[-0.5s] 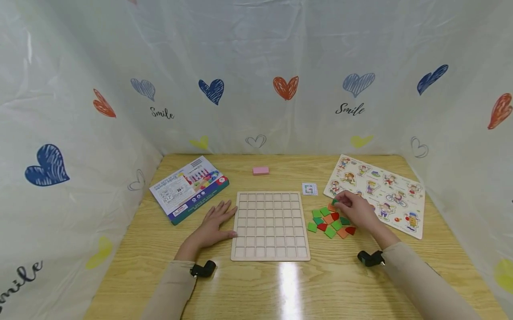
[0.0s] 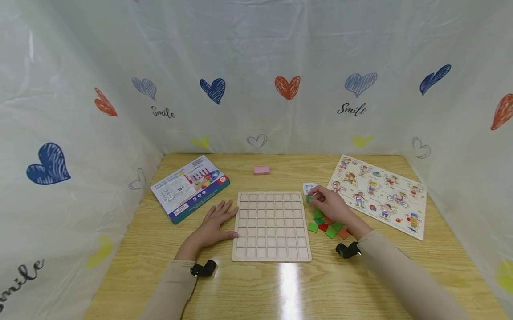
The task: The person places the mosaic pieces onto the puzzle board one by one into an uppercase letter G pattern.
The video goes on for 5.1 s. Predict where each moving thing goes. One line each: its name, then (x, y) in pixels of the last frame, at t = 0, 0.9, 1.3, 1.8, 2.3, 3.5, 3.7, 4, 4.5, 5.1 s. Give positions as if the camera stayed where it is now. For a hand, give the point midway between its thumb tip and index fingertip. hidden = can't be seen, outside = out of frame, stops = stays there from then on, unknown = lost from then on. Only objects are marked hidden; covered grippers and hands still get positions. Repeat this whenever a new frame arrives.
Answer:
dark green quarter-circle tile: (309, 199) (259, 203) (253, 206) stops
light green square tile: (326, 212) (326, 212) (326, 212) (326, 212) (326, 212) (326, 212) (326, 212) (326, 212) (325, 209) (318, 203)
right hand: (308, 200) (257, 202) (250, 205) (250, 207) (257, 204) (325, 211) (324, 211) (323, 206) (323, 210) (316, 203)

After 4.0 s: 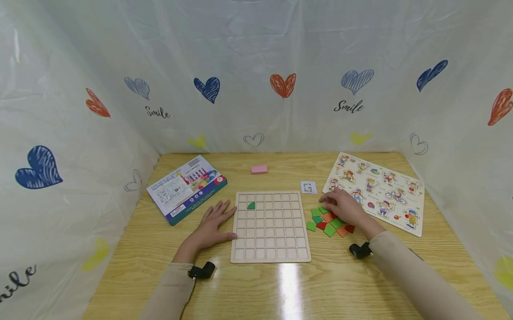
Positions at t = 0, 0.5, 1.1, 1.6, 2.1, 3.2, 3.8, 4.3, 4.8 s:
light green square tile: (323, 210) (323, 208) (316, 202) (281, 200) (259, 204) stops
right hand: (321, 205) (321, 208) (313, 202) (278, 200) (257, 204) (276, 204) (322, 199) (333, 206) (325, 206)

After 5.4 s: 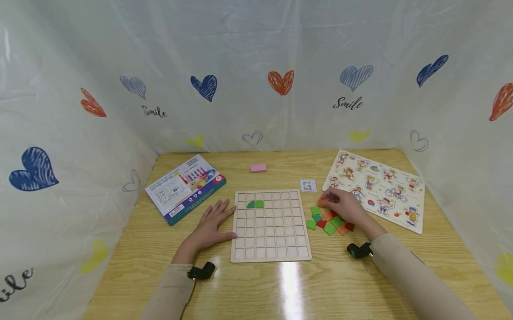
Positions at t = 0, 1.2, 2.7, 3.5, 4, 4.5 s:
orange square tile: (322, 203) (267, 203) stops
dark green quarter-circle tile: (343, 218) (343, 218) hidden (343, 215) (342, 213) (316, 205)
right hand: (321, 203) (265, 203) (326, 205) (341, 216) (341, 213) (315, 205)

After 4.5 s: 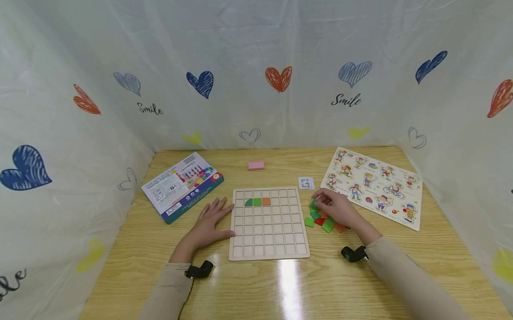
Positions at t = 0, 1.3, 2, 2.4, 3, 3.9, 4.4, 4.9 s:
dark green quarter-circle tile: (314, 203) (274, 202) stops
light green square tile: (313, 210) hidden hidden hidden hidden (313, 203) (311, 204) (284, 203)
right hand: (313, 203) (271, 202) (271, 203) (278, 202) (307, 208) (311, 204) (309, 204) (283, 202)

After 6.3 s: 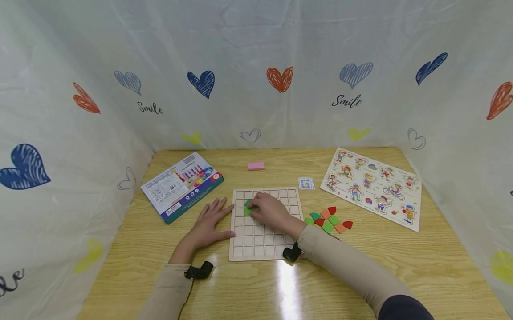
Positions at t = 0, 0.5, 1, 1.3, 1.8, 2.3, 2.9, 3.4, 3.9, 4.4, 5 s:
orange square tile: (325, 214) (325, 214) (325, 214) (325, 214) (325, 214) (323, 210) (322, 208) (305, 205) (269, 213) (249, 219) (248, 221)
right hand: (245, 213) (255, 211) (286, 207) (302, 208) (320, 214) (319, 209) (321, 209) (302, 205) (267, 213) (246, 219) (245, 222)

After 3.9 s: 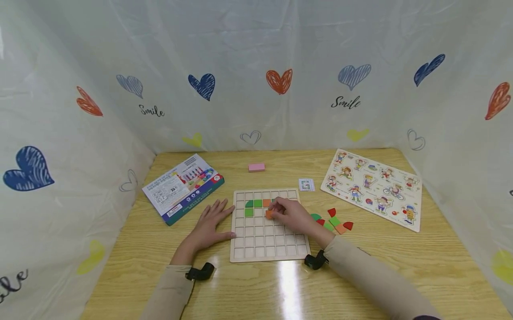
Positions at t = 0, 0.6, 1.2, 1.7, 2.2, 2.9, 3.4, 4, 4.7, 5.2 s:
orange square tile: (269, 214) (249, 220) stops
light green square tile: (310, 223) (310, 223) (310, 223) (310, 223) (310, 223) (310, 223) (315, 218) (308, 217) (262, 225) (249, 230)
right hand: (267, 214) (246, 220) (246, 223) (246, 223) (272, 218) (308, 225) (314, 222) (306, 218) (259, 227) (246, 232)

